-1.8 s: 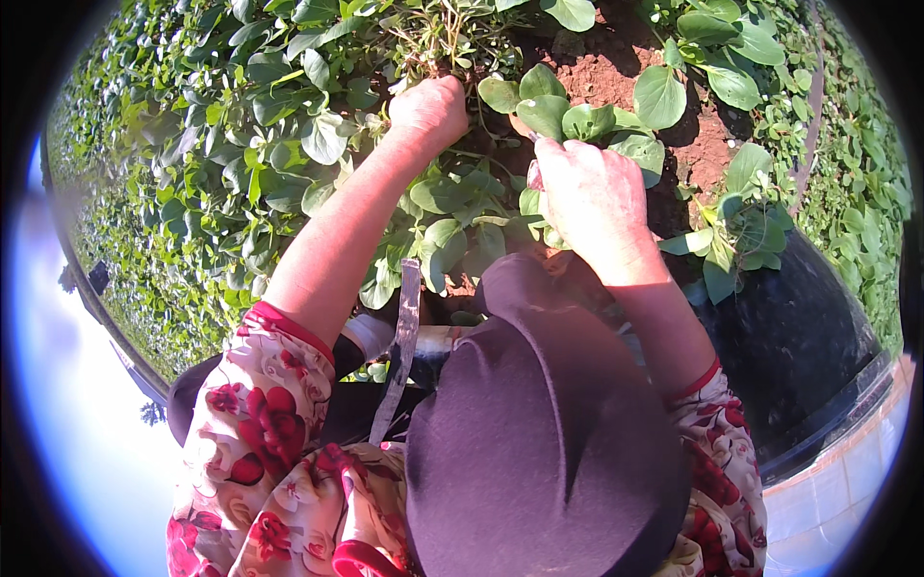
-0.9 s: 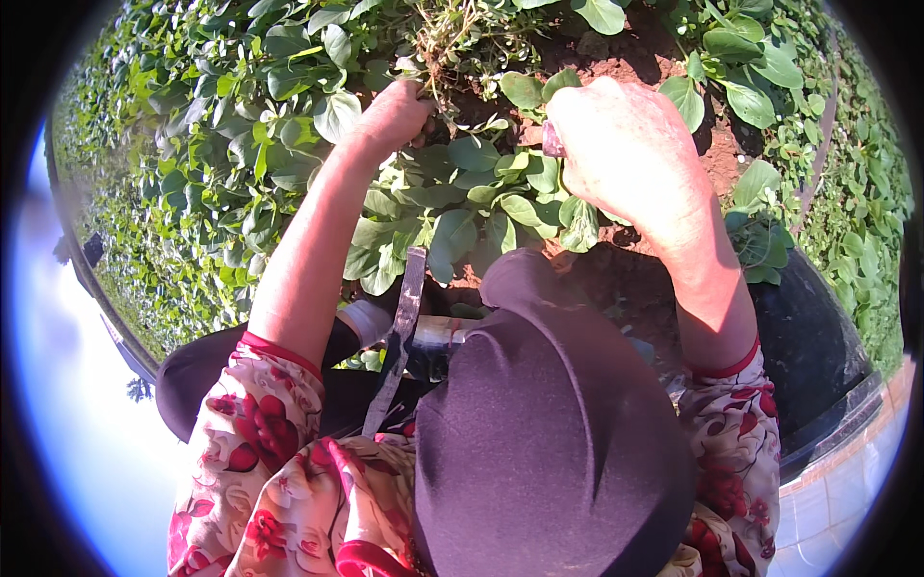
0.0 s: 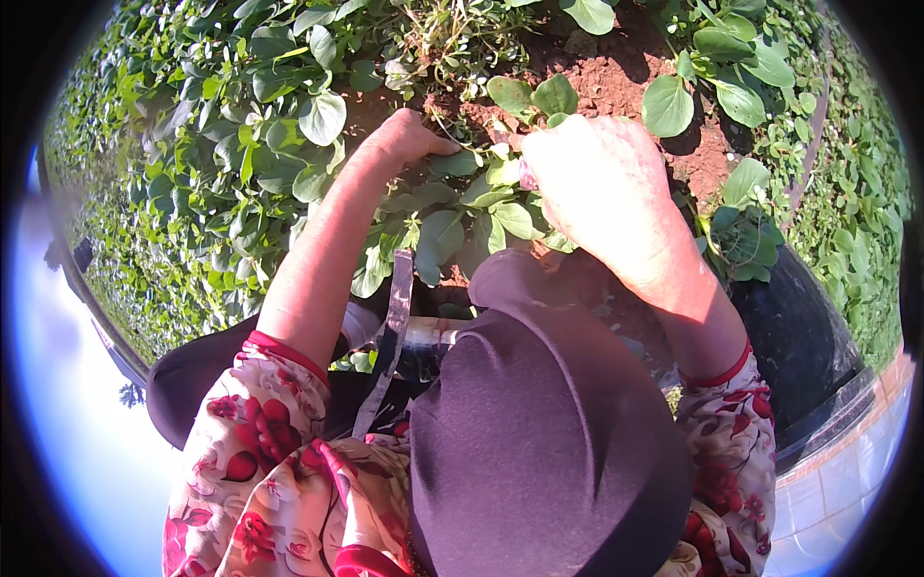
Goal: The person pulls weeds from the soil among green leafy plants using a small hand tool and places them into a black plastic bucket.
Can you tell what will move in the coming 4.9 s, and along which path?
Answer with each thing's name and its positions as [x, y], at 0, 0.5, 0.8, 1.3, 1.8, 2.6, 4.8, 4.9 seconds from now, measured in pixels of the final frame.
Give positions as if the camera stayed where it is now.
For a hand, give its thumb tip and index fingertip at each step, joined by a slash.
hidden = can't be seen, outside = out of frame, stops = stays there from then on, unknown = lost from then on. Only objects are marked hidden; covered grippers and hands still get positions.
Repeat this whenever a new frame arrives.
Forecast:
small hand weeding tool: [520, 156] [522, 160] [517, 165] [513, 176] [488, 180] [473, 193] [499, 173] [498, 172]
large bunch of weeds: [450, 40] [450, 40] [450, 40] [450, 40] [450, 40] [450, 40] outside outside
left hand: [460, 151]/[438, 150] [471, 133]/[468, 131] [450, 133]/[451, 133] [423, 150]/[411, 146] [434, 179]/[431, 177] [403, 167]/[401, 165] [461, 31]/outside [453, 28]/outside
right hand: [549, 178]/[538, 159] [554, 204]/[552, 198] [553, 200]/[544, 187] [555, 214]/[554, 210] [519, 214]/[518, 202] [496, 218]/[497, 216] [540, 216]/[535, 197] [541, 215]/[534, 196]

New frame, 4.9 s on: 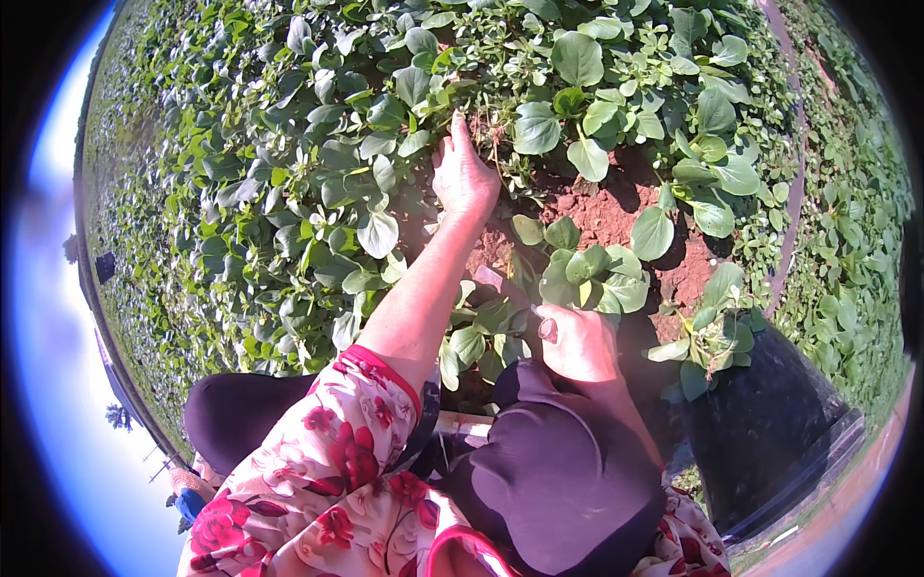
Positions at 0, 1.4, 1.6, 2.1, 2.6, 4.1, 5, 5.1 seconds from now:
small hand weeding tool: [515, 296] [638, 379] [634, 388] [674, 514] [722, 510] hidden [472, 174] [491, 195]
black plastic bucket: [762, 426] [762, 426] [776, 430] [775, 414] [769, 409] [877, 168] [846, 145] [846, 145]
large bunch of weeds: [494, 134] [791, 504] [791, 493] [790, 473] [793, 439] hidden hidden hidden
left hand: [483, 166]/[456, 118] [811, 526]/[847, 476] [822, 463]/[843, 389] [783, 449]/[777, 403] [777, 449]/[777, 377] unknown
right hand: [548, 331]/[543, 315] [632, 392]/[640, 375] [629, 418]/[636, 405] [698, 525]/[700, 508] [736, 503]/[740, 502] [904, 268]/[903, 276] [526, 240]/[521, 211] [534, 251]/[535, 225]

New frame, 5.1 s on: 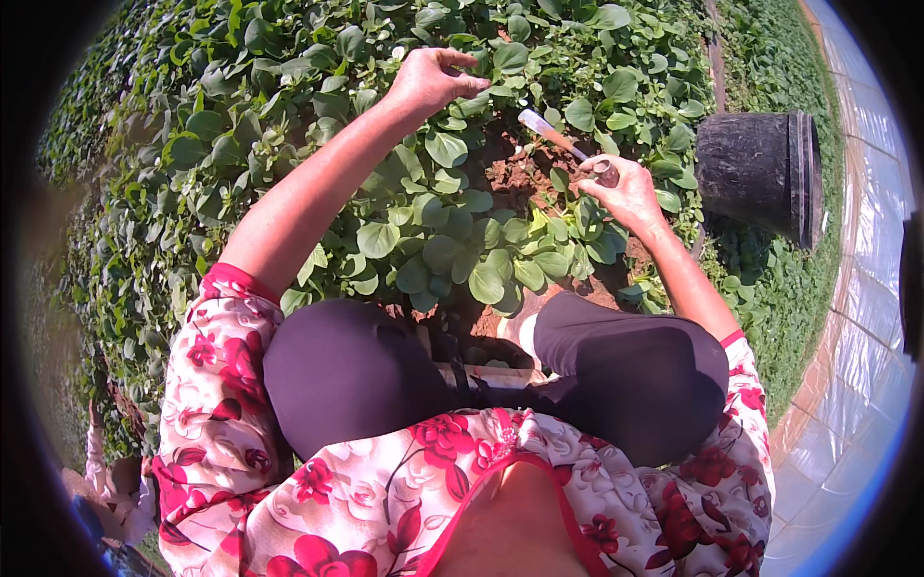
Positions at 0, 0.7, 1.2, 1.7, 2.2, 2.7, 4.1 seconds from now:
small hand weeding tool: [560, 141] [568, 169] [565, 167] [574, 165] [581, 168] [577, 168] [619, 139]
left hand: [486, 82]/[474, 66] [540, 171]/[555, 155] [503, 128]/[502, 121] [507, 123]/[504, 119] [546, 131]/[548, 124] [514, 119]/[517, 114] [549, 124]/[552, 114]
right hand: [584, 185]/[587, 169] [569, 177]/[568, 169] [587, 189]/[581, 174] [588, 190]/[584, 177] [586, 181]/[588, 170] [592, 195]/[594, 181] [628, 172]/[634, 160]

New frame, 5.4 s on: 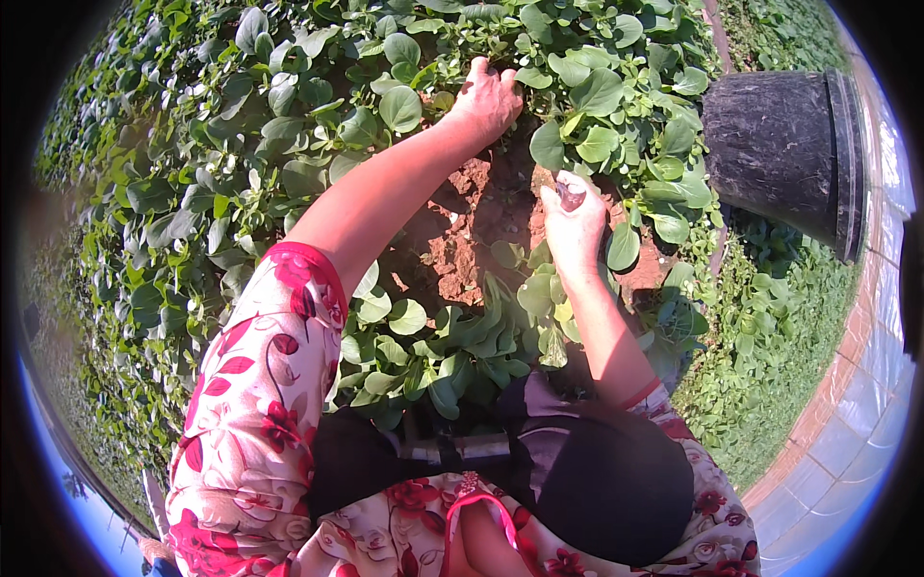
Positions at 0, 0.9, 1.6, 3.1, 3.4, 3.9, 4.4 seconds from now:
small hand weeding tool: [566, 190] [547, 155] [544, 190] [534, 193] [501, 154] [524, 139] [527, 157]
small bunch of thin-stemmed weeds: hidden hidden hidden [490, 65] [496, 74] [502, 75] [504, 93]
left hand: [504, 117]/[498, 106] [514, 123]/[508, 94] [493, 108]/[496, 100] [477, 99]/[491, 69] [465, 87]/[463, 70] [485, 88]/[484, 70] [478, 96]/[489, 70]
right hand: [543, 187]/[553, 174] [535, 177]/[535, 176] [533, 193]/[541, 184] [518, 196]/[528, 196] [506, 153]/[502, 130] [523, 160]/[527, 159] [521, 164]/[523, 137]

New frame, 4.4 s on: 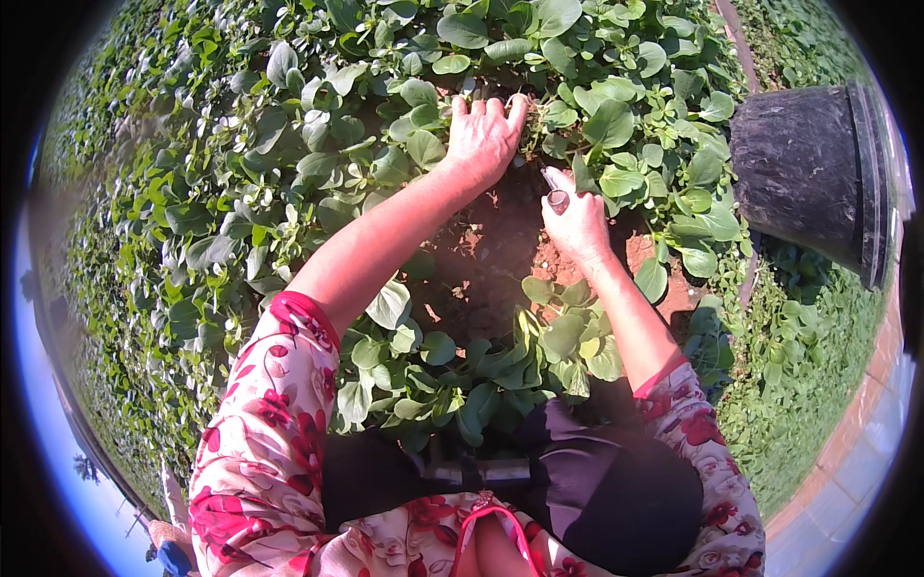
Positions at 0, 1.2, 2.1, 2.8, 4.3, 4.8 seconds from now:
small hand weeding tool: [554, 192] [533, 222] [516, 212] [529, 213] [445, 205] [441, 200]
small bunch of thin-stemmed weeds: [530, 127] [503, 238] [490, 214] [523, 273] [426, 231] [436, 263]
left hand: [504, 131]/[514, 104] [468, 265]/[472, 229] [459, 214]/[457, 189] [481, 270]/[486, 250] [402, 202]/[405, 184] [412, 182]/[409, 174]
right hand: [548, 199]/[550, 172] [558, 274]/[555, 236] [520, 225]/[511, 201] [554, 252]/[548, 221] [454, 231]/[453, 211] [441, 210]/[441, 187]

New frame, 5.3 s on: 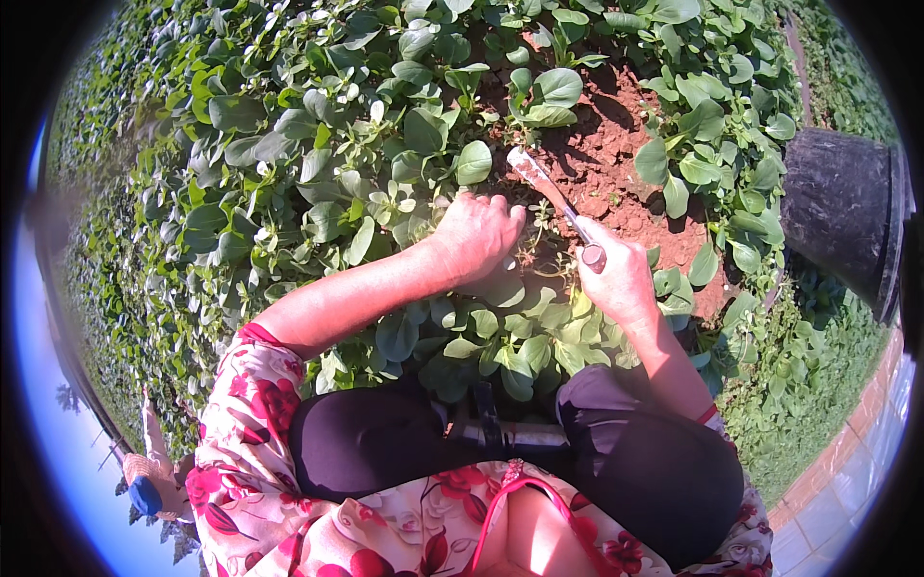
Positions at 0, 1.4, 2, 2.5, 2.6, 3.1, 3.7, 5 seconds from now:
small hand weeding tool: [556, 198] [560, 190] [543, 170] [561, 203] [561, 207] [532, 202] [529, 210] [546, 240]
small bunch of thin-stemmed weeds: [537, 238] [569, 233] [569, 233] [569, 233] [569, 233] [569, 233] [569, 233] [538, 210]
left hand: [496, 237]/[505, 214] [462, 202]/[461, 187] [471, 171]/[469, 164] [469, 220]/[467, 210] [467, 216]/[466, 204] [461, 208]/[462, 197] [458, 210]/[460, 198] [480, 216]/[489, 188]
right hand: [584, 252]/[581, 219] [587, 242]/[581, 214] [542, 174]/[531, 158] [607, 234]/[588, 209] [602, 241]/[584, 215] [553, 229]/[539, 202] [548, 230]/[535, 207] [541, 243]/[536, 222]

